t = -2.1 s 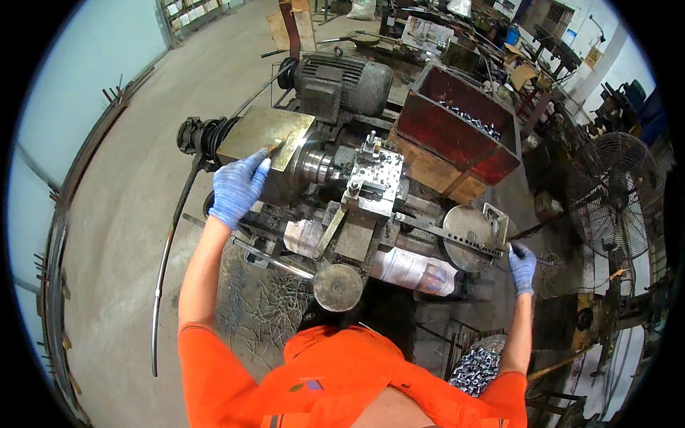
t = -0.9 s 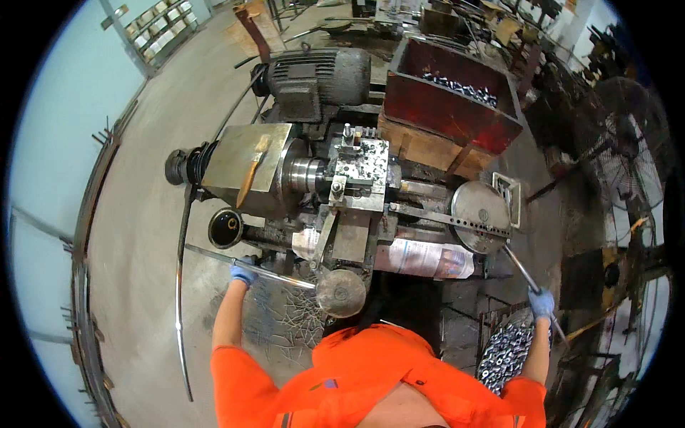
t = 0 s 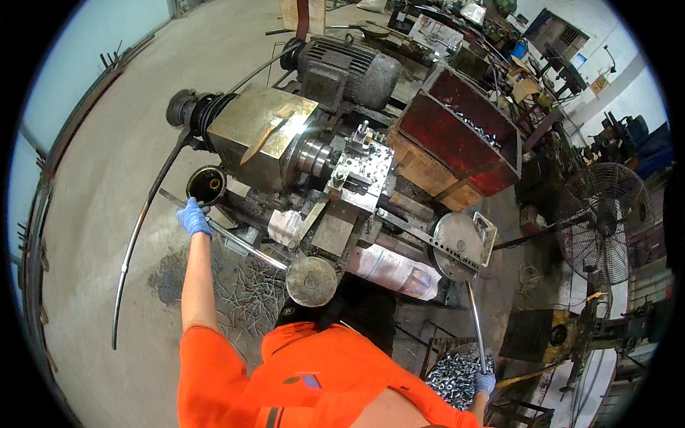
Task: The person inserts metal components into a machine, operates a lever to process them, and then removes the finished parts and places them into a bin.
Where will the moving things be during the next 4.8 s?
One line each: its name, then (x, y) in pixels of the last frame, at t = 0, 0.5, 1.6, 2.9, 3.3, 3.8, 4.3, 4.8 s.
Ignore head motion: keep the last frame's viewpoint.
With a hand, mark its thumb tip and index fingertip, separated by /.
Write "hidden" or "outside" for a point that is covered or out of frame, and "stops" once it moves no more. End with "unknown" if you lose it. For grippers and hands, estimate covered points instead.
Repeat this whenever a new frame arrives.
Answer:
right hand: (479, 372)/(485, 374) (478, 374)/(484, 375) (474, 377)/(482, 379) (470, 379)/(478, 382) (469, 379)/(476, 383) stops

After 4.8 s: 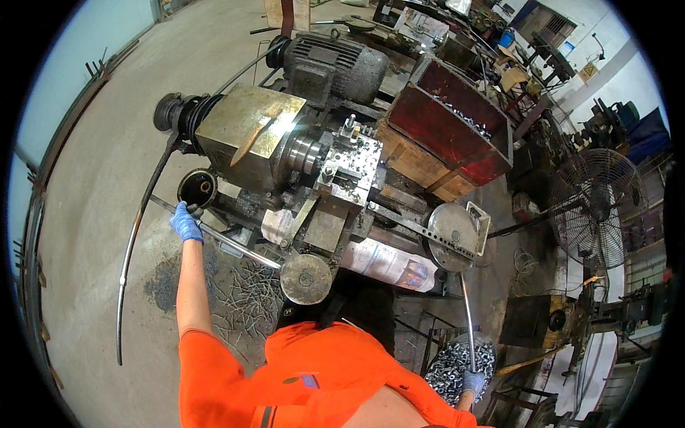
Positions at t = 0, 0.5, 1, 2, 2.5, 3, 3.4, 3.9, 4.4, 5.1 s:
straight steel carriage feed lever: (470, 328) (469, 329) (469, 328) (510, 265) stops
long bent chuck clamping lever: (128, 248) (128, 248) (128, 248) (128, 248) (128, 248) (128, 248) (128, 248) (128, 248) (128, 248) (146, 245)
left hand: (183, 201)/(186, 202) (183, 200)/(185, 202) (184, 199)/(187, 201) (179, 204)/(189, 209) (235, 235)/(225, 235) (236, 242)/(231, 242) (233, 248)/(228, 245) (224, 259)/(219, 255) (208, 249)/(203, 246) (146, 243)/(145, 256)
right hand: (467, 371)/(474, 377) (466, 373)/(472, 378) (465, 370)/(472, 376) (489, 265)/(510, 259) (446, 267)/(451, 264) (336, 231)/(347, 220) (330, 219)/(337, 212) (335, 219)/(344, 206) (329, 236)/(335, 223) (291, 164)/(316, 160)

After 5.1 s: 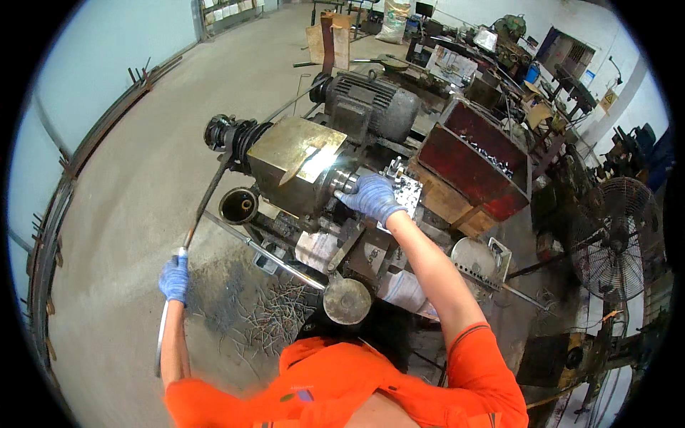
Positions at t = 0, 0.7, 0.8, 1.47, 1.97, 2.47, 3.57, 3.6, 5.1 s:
wooden-handled brush: (302, 163) (302, 163) (302, 163) (302, 163) (279, 154) (348, 198) (363, 198) (364, 198) hidden
long bent chuck clamping lever: (183, 253) (199, 238) (201, 234) (195, 258) stops
left hand: (184, 250)/(179, 263) (203, 250)/(197, 256) (204, 247)/(200, 253) (267, 187)/(255, 162) (275, 171)/(271, 159) (345, 207)/(342, 199) (357, 207)/(353, 203) (357, 208)/(353, 205) (281, 227)/(277, 227)
right hand: (338, 195)/(359, 193) (339, 197)/(357, 192) (345, 196)/(363, 191) (476, 166)/(489, 157) (454, 292)/(460, 285) (447, 303)/(451, 297) (460, 319)/(465, 316) (460, 319)/(465, 316) (487, 378)/(499, 382)

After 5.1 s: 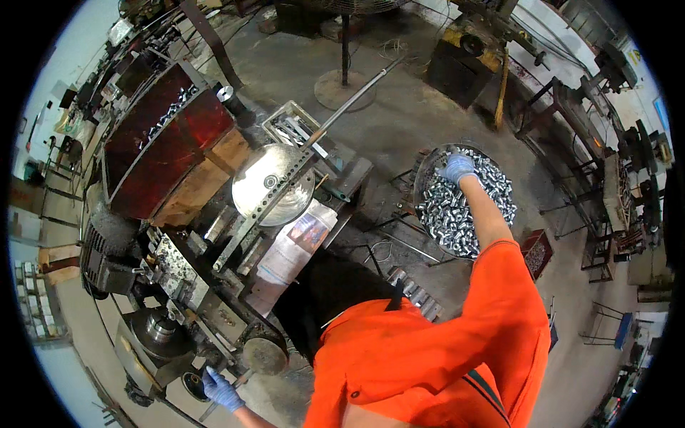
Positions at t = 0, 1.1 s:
small shiny metal part: (442, 163) (390, 184)
left hand: (208, 368)/(210, 367) (187, 375)/(186, 367)
right hand: (439, 170)/(451, 154) (387, 195)/(386, 183)

